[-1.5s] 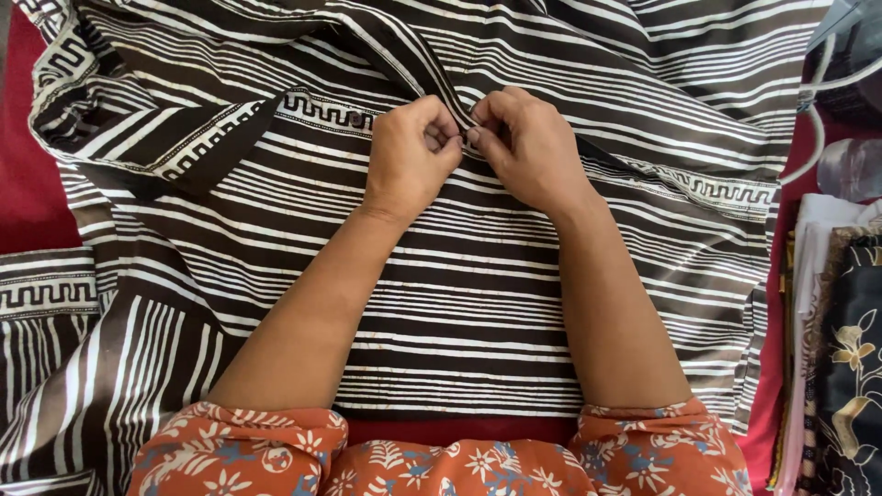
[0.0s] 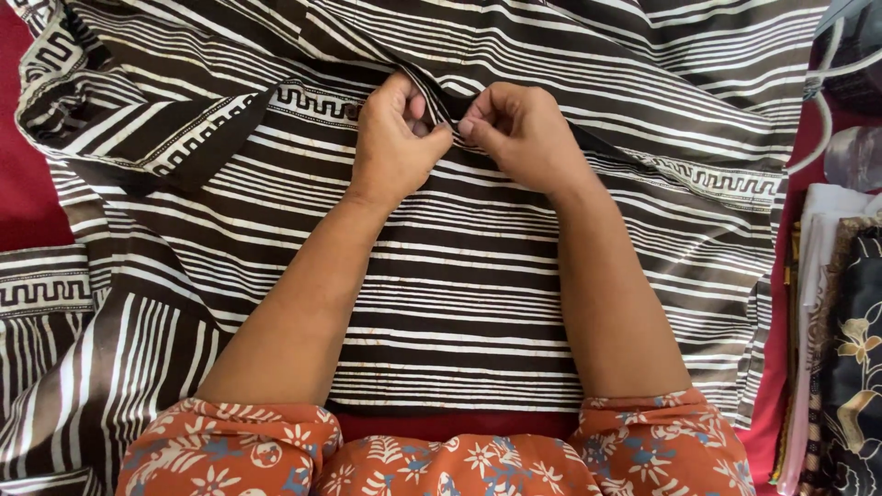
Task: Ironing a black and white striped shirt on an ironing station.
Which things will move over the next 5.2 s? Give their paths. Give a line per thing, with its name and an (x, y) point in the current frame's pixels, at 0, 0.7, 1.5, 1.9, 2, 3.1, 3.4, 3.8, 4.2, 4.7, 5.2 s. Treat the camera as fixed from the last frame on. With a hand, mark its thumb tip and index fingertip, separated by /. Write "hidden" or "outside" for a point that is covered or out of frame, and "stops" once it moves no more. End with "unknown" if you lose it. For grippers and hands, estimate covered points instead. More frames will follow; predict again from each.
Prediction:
black and white striped shirt: (448, 218) (445, 220) (441, 216) (405, 221) (400, 224) (394, 232) (397, 229) (391, 229) (396, 228) stops
left hand: (445, 124)/(423, 109) (446, 126)/(432, 123) (419, 117)/(390, 107) (345, 117)/(337, 78) (339, 114)/(320, 68) (358, 78)/(329, 98) (351, 92)/(341, 97) (325, 60)/(342, 80) (322, 111)/(317, 106) (345, 113)/(330, 100) (348, 105)/(338, 105)
right hand: (461, 124)/(474, 127) (466, 132)/(477, 127) (455, 140)/(457, 119) (384, 133)/(381, 92) (380, 104)/(369, 62) (383, 78)/(373, 83) (401, 70)/(397, 70) (387, 79)/(356, 57) (357, 76)/(371, 71) (347, 103)/(362, 93) (350, 101)/(367, 95)

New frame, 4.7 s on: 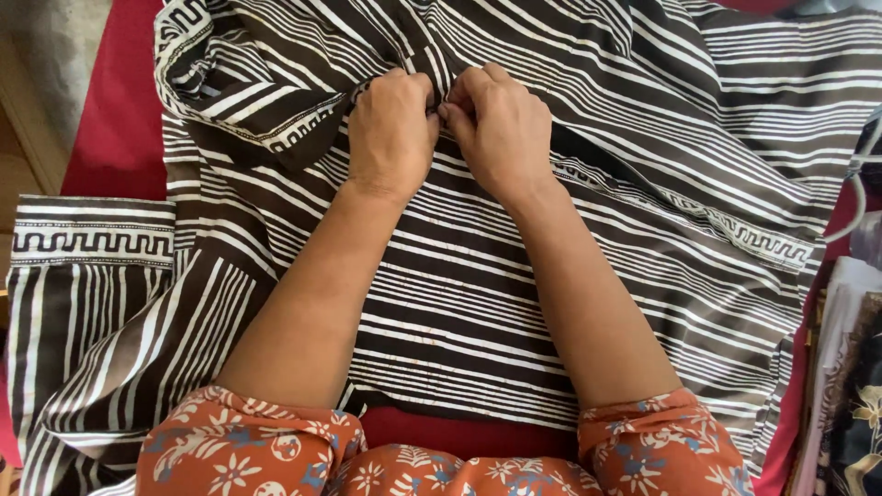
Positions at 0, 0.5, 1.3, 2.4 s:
left hand: (436, 117)/(426, 103) (441, 110)/(434, 109) (440, 100)/(436, 101) (432, 103)/(404, 98)

